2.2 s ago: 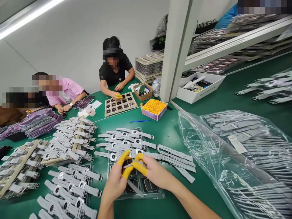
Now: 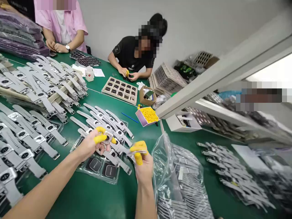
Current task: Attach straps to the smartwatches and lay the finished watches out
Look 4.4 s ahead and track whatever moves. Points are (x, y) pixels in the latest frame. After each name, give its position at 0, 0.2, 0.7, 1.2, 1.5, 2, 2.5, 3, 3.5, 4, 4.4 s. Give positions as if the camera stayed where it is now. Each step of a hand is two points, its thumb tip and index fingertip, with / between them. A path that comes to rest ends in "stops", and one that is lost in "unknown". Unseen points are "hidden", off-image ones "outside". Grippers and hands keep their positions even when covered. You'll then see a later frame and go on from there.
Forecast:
silver square smartwatch: (107, 137) (105, 138) (109, 146) (110, 146) (110, 145) (111, 143) (111, 143) (114, 146) (113, 147) (111, 145) (96, 136)
pair of gray watch straps: (136, 153) (127, 153) (109, 156) (108, 157) (111, 154) (120, 152) (122, 154) (114, 152) (110, 155) (112, 155) (106, 153)
left hand: (109, 135)/(106, 137) (111, 139)/(110, 138) (105, 150)/(117, 145) (105, 150)/(117, 144) (105, 148)/(117, 143) (105, 147)/(113, 141) (105, 148)/(111, 142) (111, 149)/(118, 147) (111, 151)/(116, 145) (112, 151)/(116, 143) (105, 136)/(104, 137)
right hand: (138, 152)/(133, 152) (132, 149)/(123, 155) (111, 151)/(110, 157) (111, 150)/(110, 156) (112, 148)/(111, 153) (115, 143)/(115, 148) (115, 144)/(115, 148) (116, 146)/(116, 154) (113, 148)/(114, 159) (115, 147)/(114, 157) (112, 151)/(107, 162)

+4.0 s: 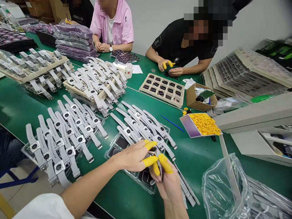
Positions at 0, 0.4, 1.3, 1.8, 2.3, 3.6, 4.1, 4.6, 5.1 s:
silver square smartwatch: (153, 150) (142, 138) (150, 152) (150, 151) (151, 156) (129, 145) (125, 139) stops
silver square smartwatch: (148, 176) (148, 176) (148, 176) (148, 176) (148, 176) (148, 176) (148, 176) (148, 176) (151, 171)
pair of gray watch straps: (160, 165) (152, 159) (149, 167) (147, 169) (149, 170) hidden hidden hidden hidden
pair of gray watch straps: hidden hidden hidden hidden hidden (195, 185) (195, 185) (190, 174) (212, 169)
left hand: (154, 158)/(158, 150) (153, 141)/(147, 140) (143, 153)/(159, 150) (145, 153)/(158, 150) (149, 160)/(156, 157) (123, 141)/(125, 140) (117, 128)/(117, 126) (149, 177)/(146, 173) (146, 169)/(144, 170)
right hand: (160, 155)/(156, 165) (155, 159)/(146, 168) (151, 157)/(150, 164) (155, 156)/(153, 165) (153, 157)/(153, 166) (143, 162)/(141, 168) (140, 156)/(137, 155) (189, 176)/(192, 175) (209, 180)/(202, 173)

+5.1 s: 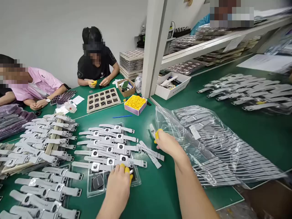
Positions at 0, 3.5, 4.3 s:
silver square smartwatch: (130, 172) (108, 162) (82, 156)
pair of gray watch straps: (153, 132) (120, 168) (104, 168)
left hand: (125, 175)/(127, 177) (112, 160)/(113, 154) (87, 152)/(86, 152)
right hand: (160, 140)/(156, 139) (116, 159)/(122, 170) (114, 160)/(123, 164)

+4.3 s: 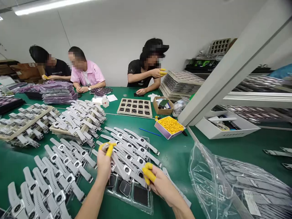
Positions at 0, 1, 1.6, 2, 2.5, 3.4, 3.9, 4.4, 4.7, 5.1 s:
silver square smartwatch: (108, 146) (127, 158) (134, 162) (135, 166) (129, 167) (139, 190) stops
silver square smartwatch: hidden hidden hidden hidden hidden hidden (122, 182) (125, 184) (118, 159) (127, 155)
pair of gray watch straps: (128, 169) (135, 178) (138, 180) (138, 183) (130, 184) hidden hidden hidden hidden hidden
pair of gray watch straps: hidden (178, 189) (178, 189) (178, 189) (178, 189) (176, 187) (174, 186) (178, 172) (148, 170) (137, 184)
left hand: (116, 145)/(111, 144) (128, 162)/(134, 157) (131, 167)/(139, 158) (133, 172)/(140, 164) (130, 170)/(131, 155) (127, 173)/(131, 170) (121, 184)/(122, 177) (123, 182)/(123, 184) (121, 161)/(120, 160) (131, 158)/(130, 156)
right hand: (139, 168)/(143, 176) (140, 161)/(141, 168) (137, 163)/(138, 170) (134, 168)/(138, 172) (134, 170)/(140, 175) (162, 188)/(168, 190) (180, 192)/(180, 186) (174, 165)/(167, 162) (155, 164)/(151, 156) (137, 167)/(133, 169)

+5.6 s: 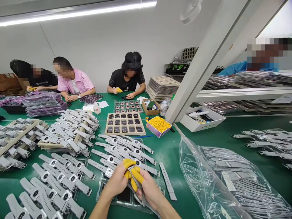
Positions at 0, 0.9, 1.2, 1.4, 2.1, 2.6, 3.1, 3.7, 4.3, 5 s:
silver square smartwatch: (130, 168) (134, 170) (133, 171) (133, 171) (104, 155) (133, 173) (135, 171) (134, 173) (123, 194) (124, 194)
pair of gray watch straps: (141, 187) (143, 180) (141, 183) (141, 183) (125, 178) (136, 192) (138, 194) (141, 194) hidden hidden
left hand: (128, 173)/(136, 164) (131, 174)/(136, 171) (130, 174)/(135, 174) (130, 177)/(136, 174) (108, 151)/(107, 153) (131, 179)/(140, 167) (135, 176)/(139, 164) (134, 179)/(138, 167) (110, 184)/(114, 189) (110, 193)/(106, 195)
right hand: (131, 168)/(130, 175) (133, 167)/(137, 174) (133, 168)/(136, 175) (133, 169)/(136, 176) (129, 180)/(134, 193) (132, 175)/(134, 183) (134, 172)/(140, 181) (135, 171)/(136, 179) (143, 205)/(146, 209) (166, 179)/(170, 179)

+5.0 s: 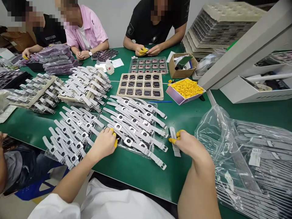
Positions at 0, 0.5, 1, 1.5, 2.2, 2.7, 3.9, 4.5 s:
silver square smartwatch: (115, 142) (132, 128) (137, 125) (137, 127) (139, 127) (139, 127) (127, 121) (139, 130)
pair of gray watch straps: (175, 141) (184, 120) (140, 139) (141, 140) (142, 137) (143, 137) (140, 137) (141, 145)
left hand: (116, 140)/(113, 140) (133, 129)/(131, 128) (134, 133)/(139, 126) (134, 132)/(143, 124) (135, 130)/(144, 124) (136, 131)/(145, 124) (130, 120)/(130, 120) (134, 134)/(146, 127)
right hand: (172, 139)/(176, 140) (195, 130)/(188, 124) (133, 134)/(136, 133) (136, 131)/(137, 136) (139, 128)/(142, 136) (139, 129)/(141, 135) (137, 131)/(137, 140) (136, 134)/(138, 139)

